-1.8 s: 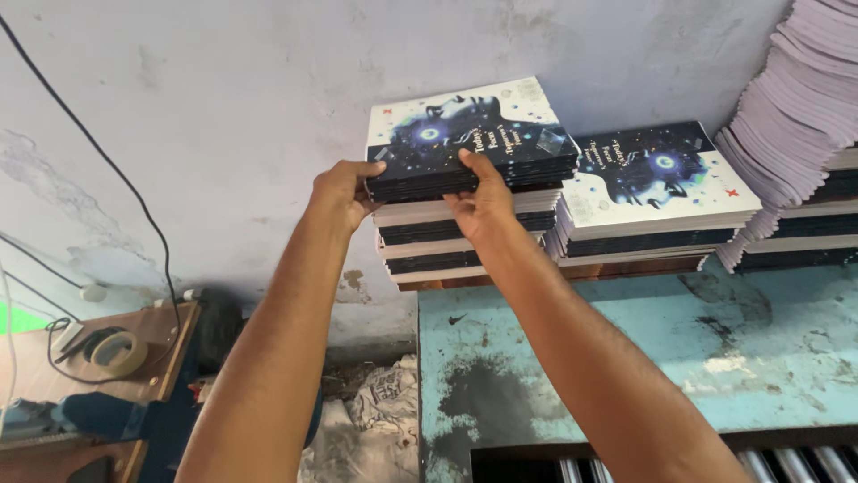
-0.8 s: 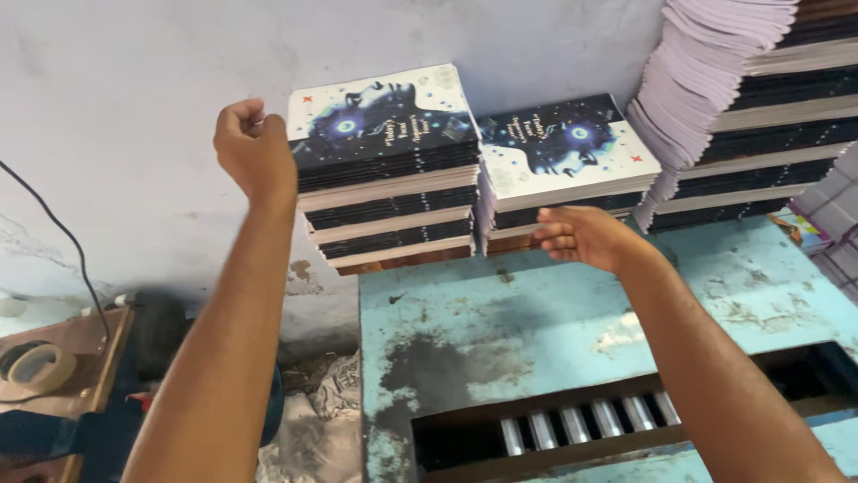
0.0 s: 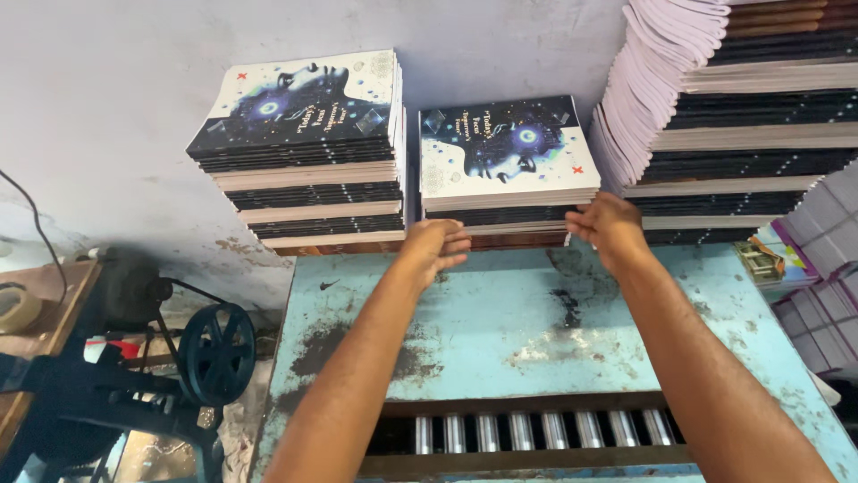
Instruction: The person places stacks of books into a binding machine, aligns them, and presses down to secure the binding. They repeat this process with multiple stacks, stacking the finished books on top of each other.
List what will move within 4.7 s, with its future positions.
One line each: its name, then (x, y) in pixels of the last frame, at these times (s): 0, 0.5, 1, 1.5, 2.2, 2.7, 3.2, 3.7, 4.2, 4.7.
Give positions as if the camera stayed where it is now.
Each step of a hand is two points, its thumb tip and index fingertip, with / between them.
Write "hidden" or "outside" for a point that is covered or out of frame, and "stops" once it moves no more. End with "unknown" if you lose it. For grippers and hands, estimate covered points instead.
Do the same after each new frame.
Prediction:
bundle of blue-and-white notebooks: (505, 152) (505, 150) (504, 146) (501, 147) (500, 160) (508, 230) (537, 292) (581, 319) (587, 325) (591, 314)
left hand: (456, 222)/(461, 224) (494, 211)/(496, 215) (498, 209)/(503, 206) (485, 179)/(489, 203) (489, 181)/(470, 208) (484, 240)/(470, 241) (513, 313)/(495, 286) (540, 357)/(516, 302) (540, 354)/(507, 322) (556, 347)/(506, 299)
right hand: (591, 210)/(583, 203) (596, 169)/(595, 181) (590, 167)/(589, 171) (587, 170)/(587, 178) (598, 177)/(586, 204) (570, 268)/(568, 251) (614, 305)/(646, 260) (621, 337)/(606, 302) (618, 344)/(609, 310) (615, 335)/(603, 307)

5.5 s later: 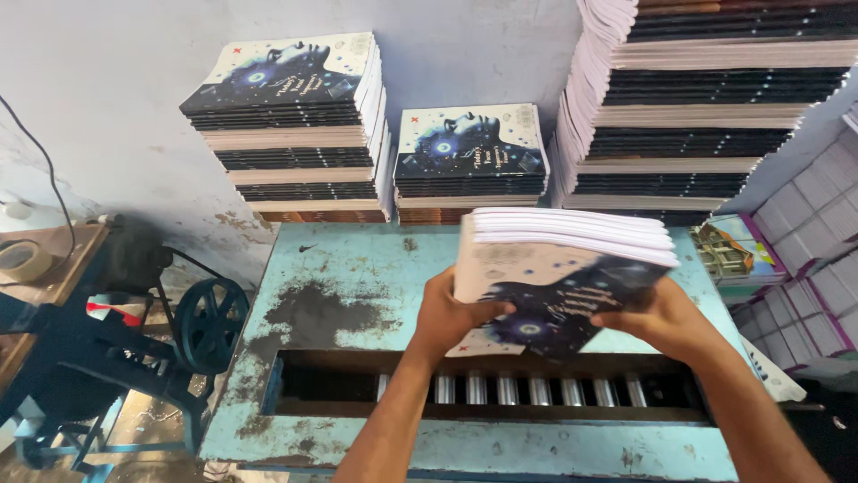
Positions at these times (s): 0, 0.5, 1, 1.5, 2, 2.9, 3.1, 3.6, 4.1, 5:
bundle of blue-and-white notebooks: (556, 284) (643, 354) (636, 369) (586, 366) (585, 375) (528, 378) (501, 375) (501, 377) (506, 377) (511, 376)
left hand: (511, 309)/(502, 272) (606, 376)/(580, 334) (614, 387)/(588, 351) (584, 380)/(573, 351) (581, 384)/(582, 368) (526, 388)/(531, 371) (504, 381)/(507, 364) (503, 380)/(506, 367) (508, 375)/(511, 364) (512, 382)/(514, 368)
right hand: (600, 322)/(600, 287) (664, 402)/(681, 348) (741, 403)/(768, 322) (683, 394)/(690, 364) (658, 402)/(655, 330) (570, 401)/(570, 364) (543, 394)/(549, 362) (638, 435)/(652, 432) outside outside

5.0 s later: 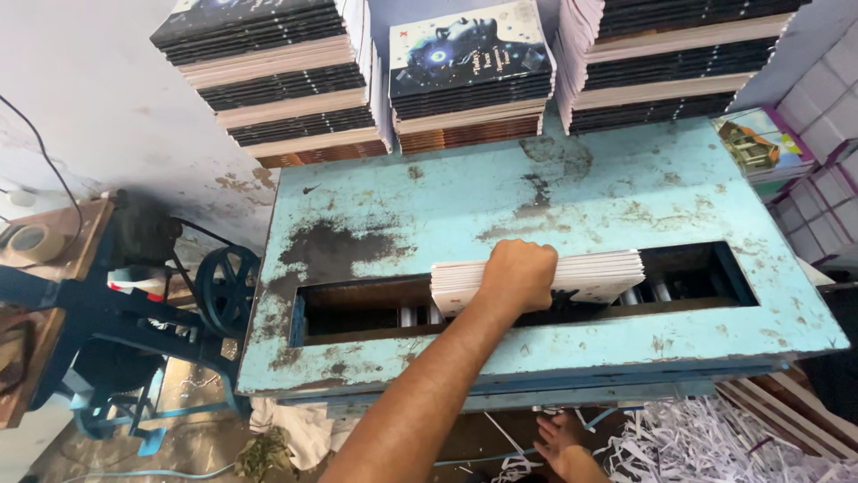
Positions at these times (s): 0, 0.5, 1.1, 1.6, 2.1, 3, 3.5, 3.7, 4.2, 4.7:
left hand: (537, 288)/(538, 274) (535, 293)/(537, 278) (534, 292)/(536, 279) (543, 299)/(536, 278) (539, 296)/(536, 277) (539, 299)/(537, 280) (541, 299)/(537, 281) (538, 298)/(537, 278) (516, 317)/(515, 240) (517, 316)/(496, 284)
right hand: (553, 410)/(545, 409) (570, 413)/(565, 438) (582, 305)/(565, 258) (559, 300)/(561, 262) (550, 297)/(559, 269) (554, 299)/(562, 273) (554, 300)/(563, 274) (555, 302)/(564, 274) (560, 305)/(564, 275) (560, 308)/(565, 276)

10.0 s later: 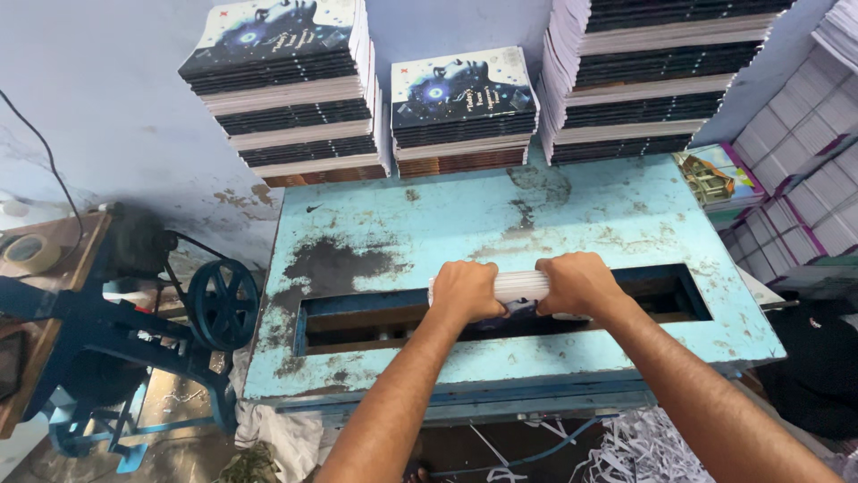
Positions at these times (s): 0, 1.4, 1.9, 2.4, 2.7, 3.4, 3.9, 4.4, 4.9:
bundle of blue-and-white notebooks: (519, 291) (519, 293) (506, 280) (497, 232) (467, 245) (396, 231) (279, 33) (273, 35) (275, 23)
left hand: (506, 316)/(487, 287) (502, 322)/(490, 288) (493, 309)/(473, 276) (451, 268)/(438, 241) (417, 267)/(417, 256) (333, 251)/(355, 236) (251, 63)/(275, 71) (262, 16)/(272, 40) (268, 10)/(278, 30)
right hand: (542, 310)/(549, 282) (544, 312)/(547, 284) (537, 296)/(540, 228) (511, 280)/(518, 259) (492, 260)/(496, 242) (496, 155)/(449, 189) (490, 210)/(464, 222) (485, 200)/(461, 212) (495, 165)/(474, 186)

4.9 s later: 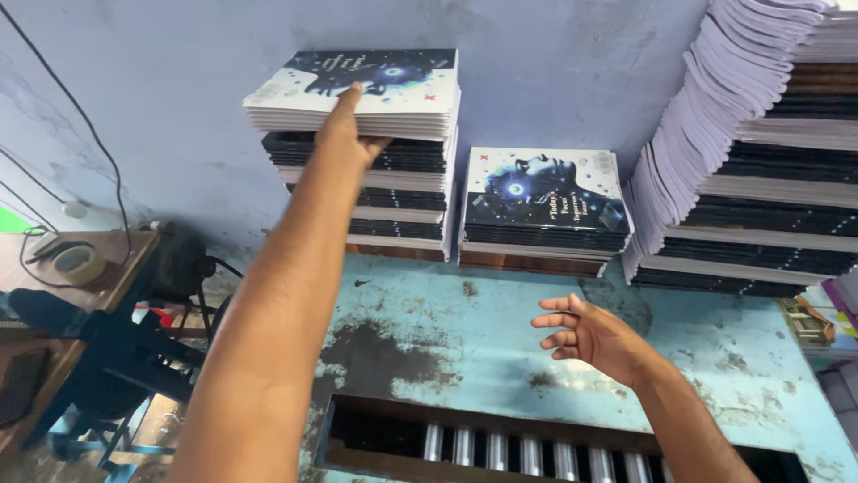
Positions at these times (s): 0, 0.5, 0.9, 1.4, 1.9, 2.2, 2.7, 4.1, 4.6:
bundle of blue-and-white notebooks: (544, 193) (544, 193) (544, 193) (544, 193) (552, 195) (550, 214) (565, 284) (588, 333) (597, 341)
left hand: (356, 85)/(361, 101) (354, 81)/(345, 144) (323, 155)/(362, 173) (460, 260)/(445, 231) (469, 261)/(466, 247) (467, 239)/(464, 257) (479, 325)/(475, 312) (485, 333)/(470, 275) (562, 338)/(555, 271)
right hand: (576, 295)/(544, 308) (576, 292)/(549, 301) (581, 290)/(562, 290) (609, 269)/(607, 256) (626, 241)/(623, 237) (632, 236)/(620, 249) (629, 326)/(621, 317) (643, 352)/(635, 323) (640, 357)/(632, 331)

